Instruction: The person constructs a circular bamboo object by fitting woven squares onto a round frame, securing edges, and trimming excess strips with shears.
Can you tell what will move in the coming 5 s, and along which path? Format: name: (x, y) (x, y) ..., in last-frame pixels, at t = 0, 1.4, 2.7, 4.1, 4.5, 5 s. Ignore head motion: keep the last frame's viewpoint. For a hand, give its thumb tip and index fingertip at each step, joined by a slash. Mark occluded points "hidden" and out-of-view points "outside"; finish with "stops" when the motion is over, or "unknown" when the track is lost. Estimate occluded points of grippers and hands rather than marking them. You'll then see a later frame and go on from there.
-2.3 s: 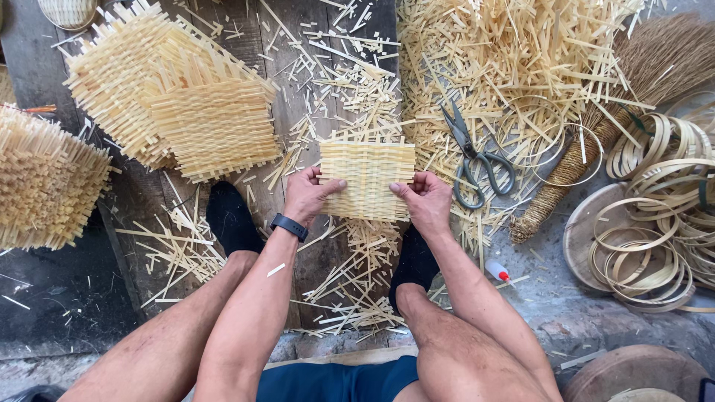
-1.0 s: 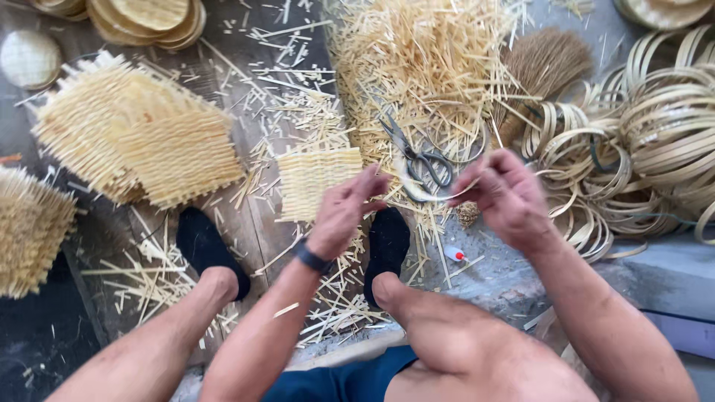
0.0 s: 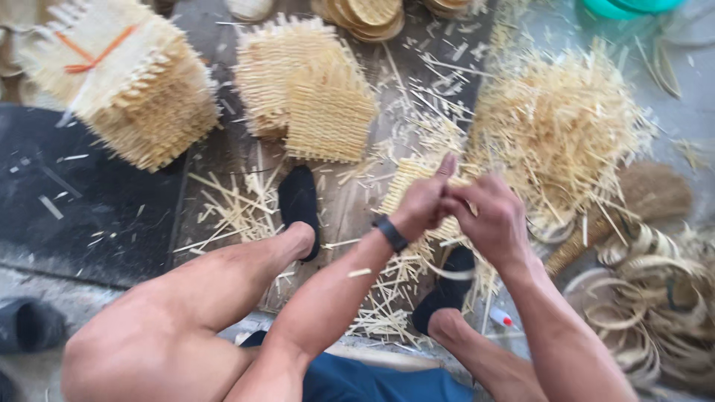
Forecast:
woven bamboo square: (416, 195) (416, 195) (416, 195) (435, 203) (445, 202) (441, 203)
thin bamboo ring: (452, 234) (462, 224) (436, 197) (434, 210) (443, 207) (439, 207)
left hand: (447, 158)/(447, 200) (451, 186)/(436, 203) (402, 190)/(401, 182) (410, 191)/(408, 186) (445, 185)/(447, 181) (438, 181)/(433, 180)
right hand: (453, 197)/(459, 186) (477, 194)/(477, 224) (452, 209)/(457, 204) (454, 212)/(457, 217) (418, 228)/(408, 236) (454, 210)/(451, 218)

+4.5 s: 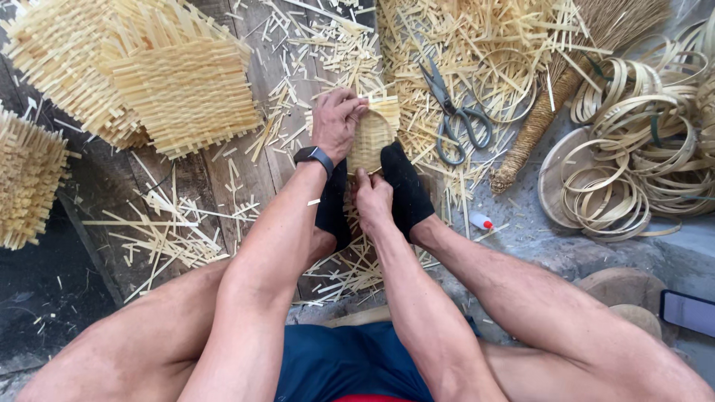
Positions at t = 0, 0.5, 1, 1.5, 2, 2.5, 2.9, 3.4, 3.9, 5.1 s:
woven bamboo square: (366, 134) (364, 134) (364, 132) (352, 151) (356, 129) (337, 96) (336, 105) (344, 99) (355, 105) (359, 112)
thin bamboo ring: (366, 141) (364, 143) (363, 144) (347, 147) (344, 131) (342, 119) (339, 125) (345, 124) (349, 130) (353, 135)
large metal shears: (450, 108) (450, 108) (450, 108) (450, 108) (450, 108) (429, 123) (386, 131) (399, 123) stops
left hand: (365, 110)/(365, 104) (359, 107)/(355, 106) (347, 106)/(344, 108) (328, 128)/(327, 119) (345, 166)/(346, 151) (348, 136)/(352, 111) (345, 146)/(356, 119) (358, 143)/(344, 109) (352, 150)/(342, 116) (362, 150)/(344, 122)
right hand: (358, 169)/(352, 181) (385, 134)/(387, 143) (394, 114)/(397, 126) (594, 106)/(609, 103) (452, 163)/(467, 144) (423, 170)/(436, 165) (384, 167)/(396, 176) (406, 150)/(427, 138) (423, 142)/(437, 140) (420, 152)/(436, 142)

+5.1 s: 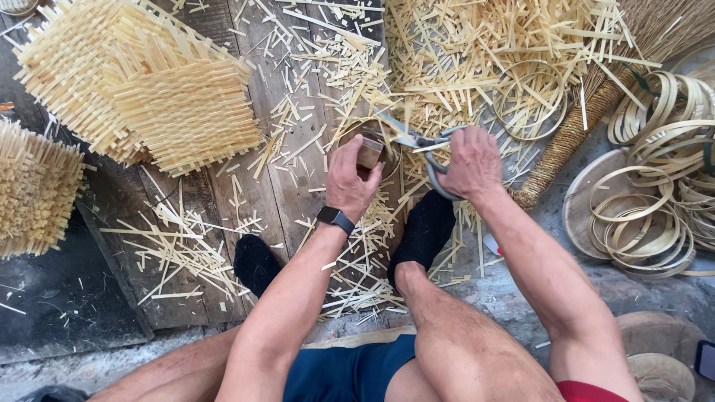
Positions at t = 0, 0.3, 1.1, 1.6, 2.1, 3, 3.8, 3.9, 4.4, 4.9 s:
thin bamboo ring: (366, 150) (363, 152) (367, 150) (368, 157) (367, 159) (360, 161) (364, 164) (364, 164) (368, 175) (367, 155)
round wooden mold with block handle: (366, 151) (363, 153) (366, 153) (368, 159) (366, 161) (360, 162) (362, 167) (362, 167) (367, 177) (367, 157)
large metal shears: (420, 143) (427, 145) (425, 150) (424, 143) (417, 149) (418, 147) (458, 120) (457, 116) (450, 117) (450, 117)
left hand: (376, 165)/(357, 137) (364, 169)/(363, 136) (379, 166)/(355, 145) (376, 175)/(366, 142) (367, 180)/(373, 144) (355, 177)/(378, 155) (349, 146)/(338, 131) (347, 141)/(339, 135) (353, 143)/(353, 143) (345, 171)/(351, 171)
right hand: (443, 161)/(462, 151) (445, 159)/(470, 152) (431, 171)/(461, 150) (437, 168)/(464, 146) (440, 166)/(457, 157) (435, 160)/(457, 156) (456, 156)/(484, 134) (446, 159)/(464, 137) (392, 165)/(395, 170) (386, 173)/(386, 180)

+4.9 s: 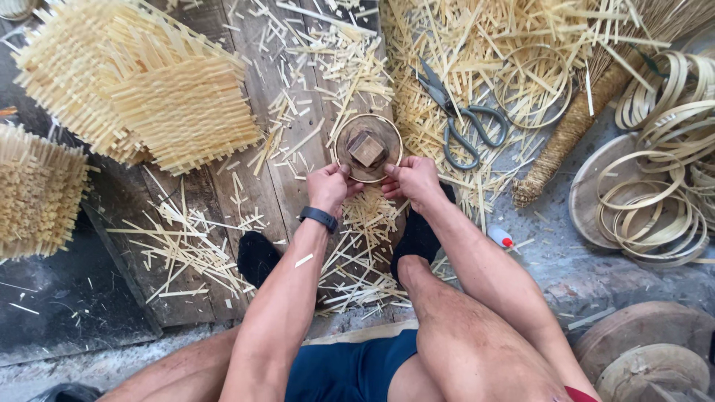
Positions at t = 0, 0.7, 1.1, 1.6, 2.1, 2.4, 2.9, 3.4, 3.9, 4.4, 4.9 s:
thin bamboo ring: (368, 147) (364, 168) (338, 172) hidden hidden hidden hidden hidden hidden hidden hidden
round wooden mold with block handle: (368, 148) (372, 171) (409, 156) (366, 155) (352, 143) (353, 142) hidden hidden hidden hidden hidden
woven bamboo square: (188, 114) (188, 114) (188, 114) (188, 114) (187, 116) (186, 114) (308, 126) (337, 146) (352, 147) stops
thin bamboo ring: (534, 86) (534, 86) (534, 86) (534, 86) (534, 86) (534, 86) (534, 86) (534, 86) (556, 74) (487, 134) (443, 335)
left hand: (347, 164)/(352, 164) (359, 144)/(366, 140) (323, 127)/(328, 132) (333, 127)/(340, 149) (176, 143)/(144, 149) (166, 143)/(160, 152) (269, 144)/(262, 135) (316, 157)/(305, 145) (301, 147)/(275, 134) (342, 143)/(353, 132) (402, 180)/(434, 200)
right hand: (387, 165)/(388, 172) (367, 188)/(387, 184) (417, 165)/(420, 179) (396, 166)/(376, 162) (382, 155)/(380, 156) (388, 156)/(385, 159) (405, 138)/(390, 134) (375, 150)/(379, 137) (530, 118)/(538, 106) (517, 158)/(511, 155) (433, 236)/(440, 228)

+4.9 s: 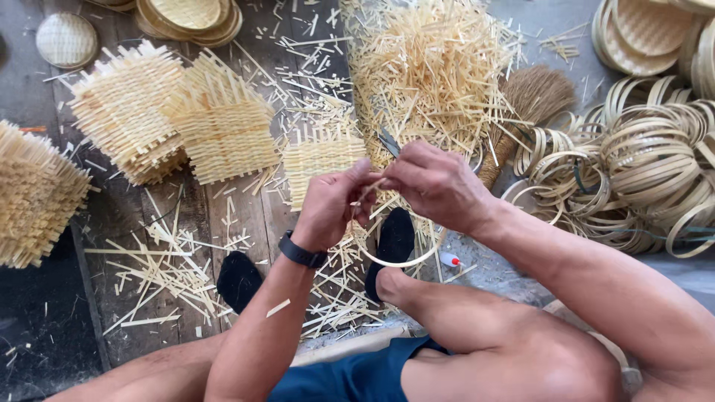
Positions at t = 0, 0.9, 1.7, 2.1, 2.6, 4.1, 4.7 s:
thin bamboo ring: (399, 221) (329, 192) (315, 168) (313, 169) (315, 173) (321, 167) (314, 163)
left hand: (359, 161)/(380, 181) (304, 153)/(309, 165) (291, 166)/(287, 161) (288, 172)/(284, 167) (288, 170)/(282, 171) (317, 142)/(315, 139) (308, 144)/(306, 148)
right hand: (384, 186)/(388, 176) (354, 139)/(353, 163) (343, 162)/(348, 160) (341, 166)/(344, 161) (341, 167)/(343, 163) (315, 195)/(317, 203) (327, 150)/(337, 164)

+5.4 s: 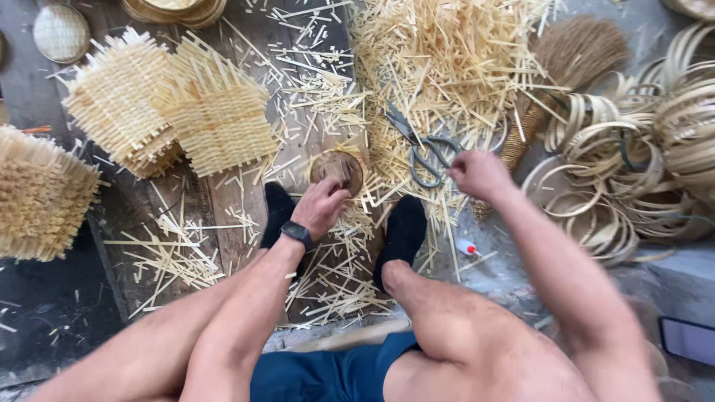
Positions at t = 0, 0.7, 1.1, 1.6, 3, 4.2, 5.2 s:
large metal shears: (414, 140) (420, 160) (393, 157) (391, 156) (396, 160) (393, 164) (406, 154)
woven bamboo square: (337, 171) (340, 156) (344, 156) (346, 148) (344, 150) (350, 160) hidden
thin bamboo ring: (337, 174) (338, 159) (345, 158) (346, 153) (345, 157) (350, 164) (345, 161)
left hand: (344, 201)/(345, 189) (336, 173)/(351, 151) (349, 173)/(353, 151) (359, 169)/(353, 149) (343, 175)/(345, 149) (351, 179)/(353, 146) (348, 178)/(364, 160)
right hand: (449, 172)/(454, 167) (415, 190)/(431, 181) (405, 176)/(420, 159) (410, 168)/(425, 158) (416, 166)/(426, 161) (416, 168)/(426, 165) (422, 168)/(435, 168)

